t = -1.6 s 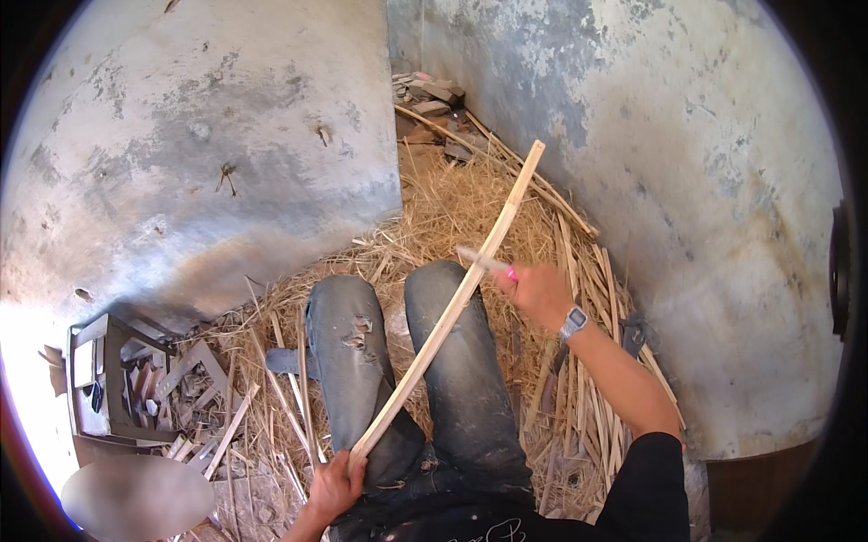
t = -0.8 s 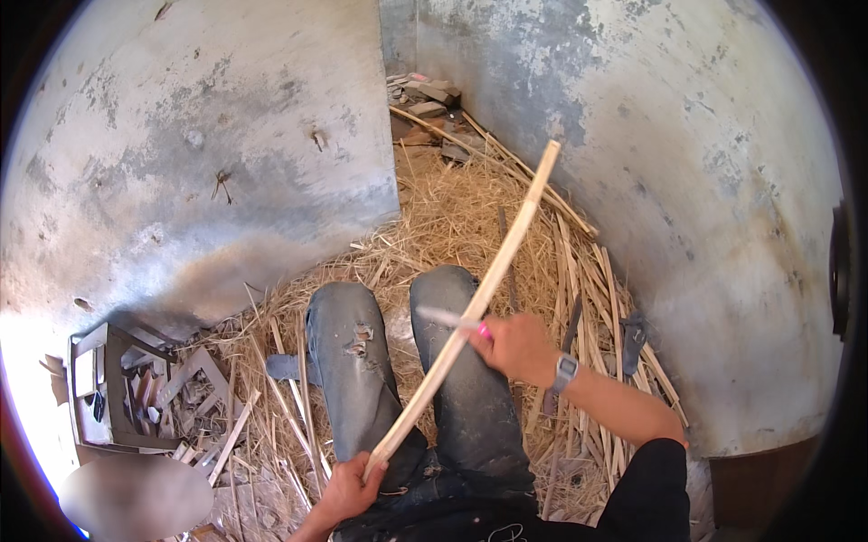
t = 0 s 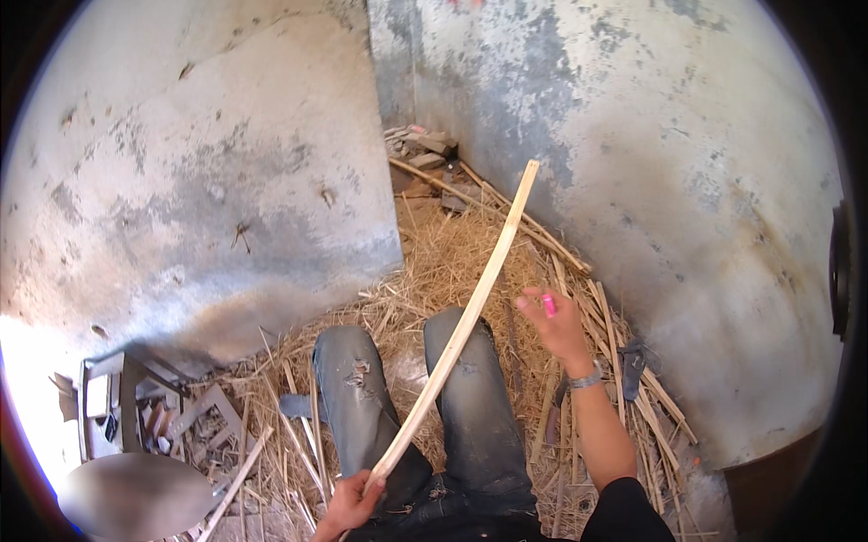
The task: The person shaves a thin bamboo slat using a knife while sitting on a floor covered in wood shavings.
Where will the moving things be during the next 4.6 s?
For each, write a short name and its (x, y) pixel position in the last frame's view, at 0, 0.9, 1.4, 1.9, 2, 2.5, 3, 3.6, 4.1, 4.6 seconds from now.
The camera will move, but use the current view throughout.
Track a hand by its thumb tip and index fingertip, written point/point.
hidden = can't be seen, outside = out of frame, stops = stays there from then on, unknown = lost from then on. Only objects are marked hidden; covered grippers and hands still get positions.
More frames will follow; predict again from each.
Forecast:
thin bamboo slat: (460, 336) (497, 331) (484, 359) (435, 368) (435, 363) (429, 357) (421, 357) (402, 410) (416, 399) (406, 406)
pink-handled knife: (547, 297) (535, 301) (493, 368) (443, 417) (437, 411) (402, 426) (406, 390) (522, 285) (504, 310) (433, 378)
left hand: (380, 481)/(376, 492) (404, 482)/(401, 463) (423, 495)/(413, 465) (395, 452)/(391, 430) (394, 448)/(390, 424) (387, 447)/(383, 426) (384, 444)/(378, 420) (339, 502)/(339, 483) (352, 477)/(343, 455) (390, 439)/(384, 422)
right hand: (526, 294)/(526, 294) (500, 334)/(482, 326) (475, 393)/(462, 398) (448, 423)/(454, 447) (444, 420)/(452, 442) (404, 434)/(423, 433) (412, 396)/(432, 396) (520, 286)/(529, 306) (484, 317)/(489, 324) (433, 383)/(449, 392)

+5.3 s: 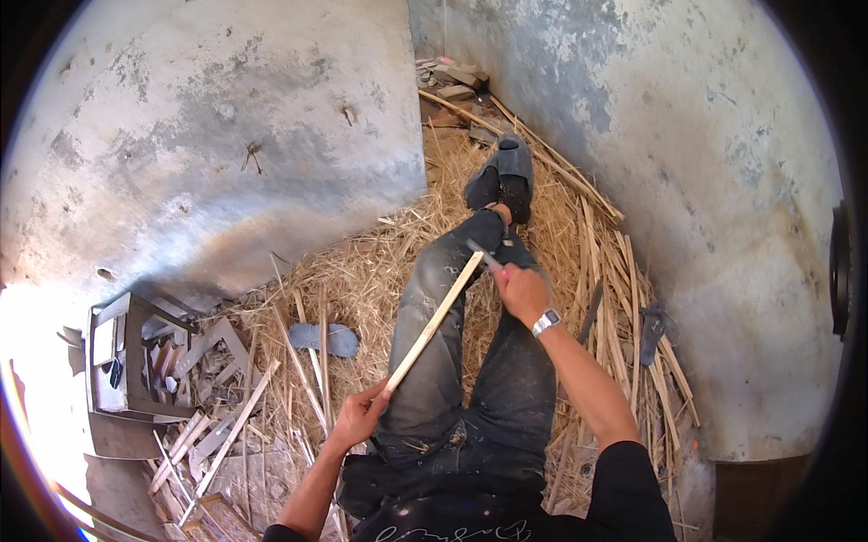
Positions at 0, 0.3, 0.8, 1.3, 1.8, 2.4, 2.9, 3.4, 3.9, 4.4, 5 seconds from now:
pink-handled knife: (490, 262) (460, 307) (505, 272) (457, 294) (463, 293) (461, 264) (424, 313) (420, 318) (466, 269) (434, 337) (439, 306)
left hand: (385, 394)/(384, 379) (380, 397)/(392, 394) (387, 392)/(394, 384) (389, 391)/(393, 382) (391, 385)/(394, 380) (377, 379)/(397, 383) (375, 378)/(397, 384) (381, 378)/(400, 382) (395, 386)/(392, 378) stops
right hand: (485, 272)/(501, 282) (457, 307)/(475, 320) (512, 280)/(512, 300) (469, 297)/(478, 311) (460, 304)/(467, 320) (466, 274)/(473, 290) (440, 312)/(455, 326) (439, 320)/(452, 335) (472, 279)/(477, 296) (447, 340)/(454, 360) (434, 326)/(449, 334)

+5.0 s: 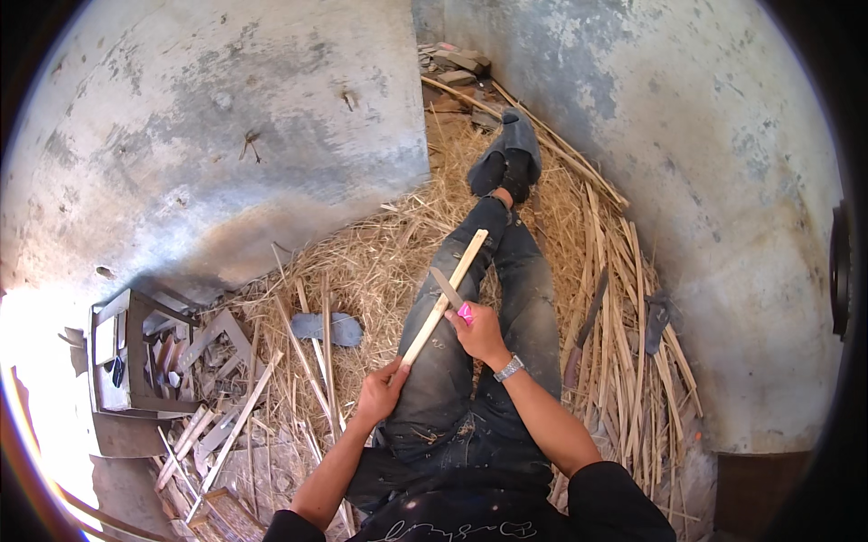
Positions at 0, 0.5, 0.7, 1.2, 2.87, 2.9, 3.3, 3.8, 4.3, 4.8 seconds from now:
thin bamboo slat: (427, 329) (422, 340) (423, 339) (423, 344) (416, 354) (415, 354) (422, 352) (413, 332) (422, 340) (424, 339)
pink-handled knife: (452, 294) (475, 291) (440, 320) (488, 267) (432, 340) (447, 327) (469, 326) (504, 304) (484, 280) (461, 279)
left hand: (407, 369)/(400, 358) (402, 381)/(388, 379) (403, 381)/(391, 378) (398, 387)/(388, 382) (392, 399)/(383, 400) (392, 400)/(383, 400) (394, 399)/(386, 398) (396, 379)/(391, 380) (403, 377)/(394, 374) (401, 378)/(401, 350)
right hand: (446, 315)/(460, 323) (484, 302)/(481, 318) (451, 325)/(467, 333) (485, 280)/(501, 296) (444, 337)/(465, 347) (451, 325)/(471, 336) (473, 331)/(486, 343) (504, 305)/(514, 332) (495, 286)/(499, 303) (469, 289)/(473, 301)

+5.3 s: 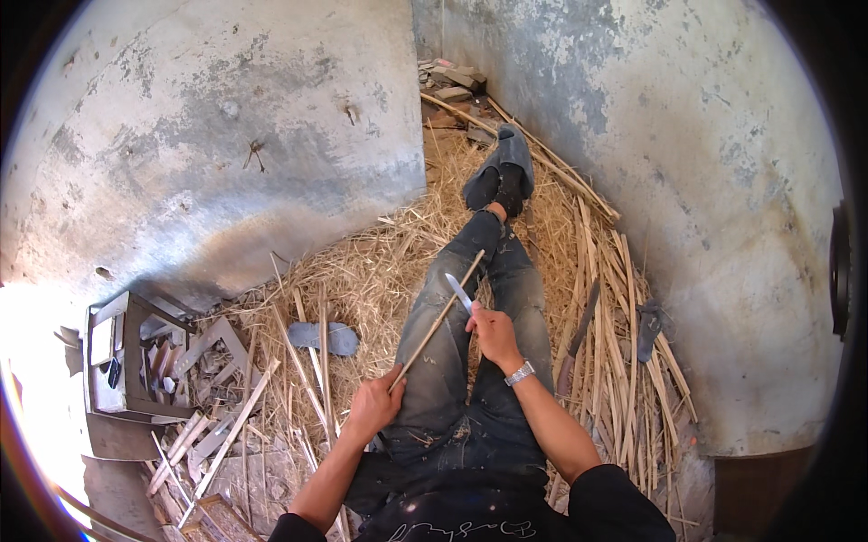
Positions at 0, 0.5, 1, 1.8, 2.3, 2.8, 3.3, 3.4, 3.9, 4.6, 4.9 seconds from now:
thin bamboo slat: (420, 348) (425, 360) (424, 359) (423, 307) (424, 317) (424, 318) (456, 354) (450, 378) (435, 407) (435, 419) (435, 410)
pink-handled knife: (462, 297) (448, 331) (476, 299) (438, 286) (460, 269) (514, 226) (527, 249) (514, 270) (449, 400) (482, 338) (480, 335)
left hand: (405, 382)/(400, 364) (411, 389)/(400, 370) (409, 392)/(401, 374) (405, 336)/(400, 326) (412, 346)/(406, 332) (407, 349)/(400, 336) (418, 407)/(417, 392) (421, 413)/(441, 405) (432, 392)/(451, 371) (430, 404)/(451, 390) (435, 406)/(444, 389)
right hand: (474, 307)/(473, 327) (455, 336)/(474, 346) (477, 316)/(493, 334) (442, 295)/(467, 311) (468, 272)/(490, 291) (514, 229)/(525, 252) (497, 271)/(486, 278) (488, 293)/(472, 308) (463, 399)/(478, 405) (479, 362)/(497, 374) (477, 359)/(498, 371)

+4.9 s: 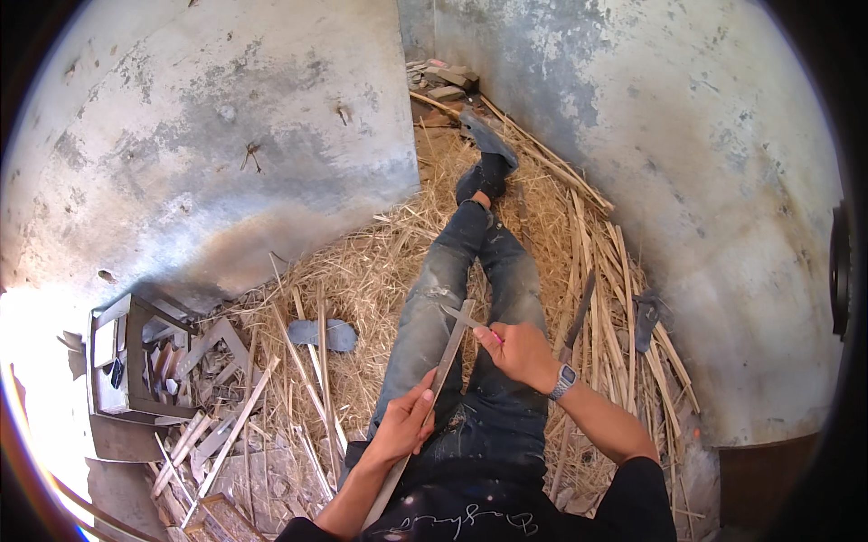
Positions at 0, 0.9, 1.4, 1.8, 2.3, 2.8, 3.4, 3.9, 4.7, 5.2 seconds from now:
thin bamboo slat: (430, 398) (429, 392) (447, 398) (447, 393) (440, 391) (436, 388) (429, 384) (432, 392) (440, 374) (435, 391)
pink-handled knife: (472, 322) (538, 264) (515, 279) (547, 286) (561, 272) (487, 314) (430, 387) (457, 315) (445, 372) (480, 310)
left hand: (429, 393)/(439, 377) (422, 395)/(427, 373) (441, 404)/(450, 372) (441, 401)/(451, 369) (433, 402)/(441, 370) (431, 405)/(443, 363) (423, 394)/(438, 373) (430, 400)/(449, 373) (421, 360)/(454, 349) (423, 378)/(453, 373)
right hand: (469, 346)/(491, 359) (534, 271)/(530, 296) (489, 308)/(480, 302) (505, 299)/(505, 288) (520, 284)/(519, 292) (496, 326)/(505, 347) (438, 399)/(465, 396) (463, 343)/(486, 348) (459, 372)/(484, 373) (472, 332)/(502, 339)

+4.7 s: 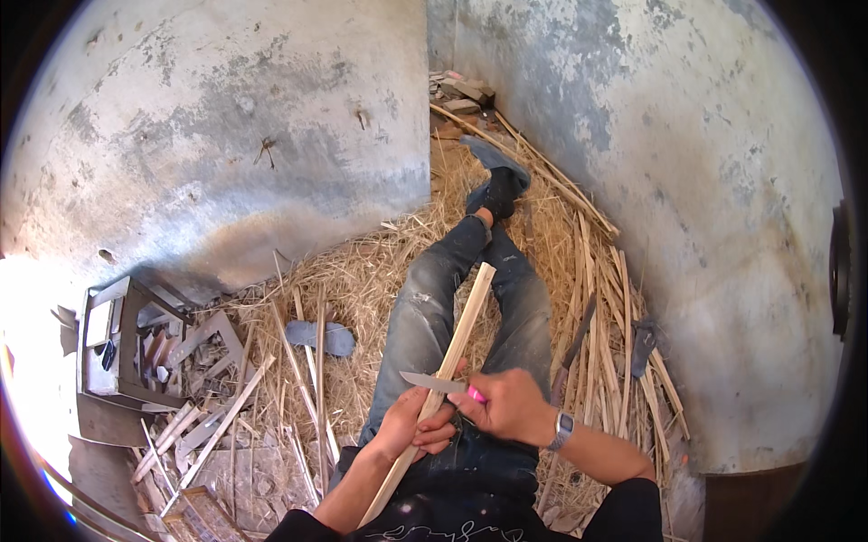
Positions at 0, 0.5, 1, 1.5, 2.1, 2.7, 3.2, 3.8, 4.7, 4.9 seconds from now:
thin bamboo slat: (439, 388) (433, 404) (433, 399) (445, 403) (435, 396) (420, 395) (416, 385) (428, 388) stops
pink-handled knife: (445, 386) (483, 327) (464, 354) (433, 411) (450, 392) (460, 347) (450, 347) (496, 327) (473, 310) (476, 311)
left hand: (422, 373)/(455, 364) (422, 390)/(452, 387) (428, 391)/(443, 379) (435, 398)/(449, 385) (435, 427)/(440, 394) (420, 438)/(418, 384) (413, 438)/(413, 386) (415, 425)/(434, 387) (424, 417)/(434, 390) (425, 413)/(435, 388)
right hand: (459, 387)/(483, 389) (475, 348)/(502, 357) (471, 352)/(495, 364) (451, 407)/(477, 399) (457, 397)/(483, 398) (438, 408)/(468, 402) (449, 362)/(477, 363) (458, 345)/(502, 350) (466, 353)/(497, 357) (467, 350)/(493, 357)

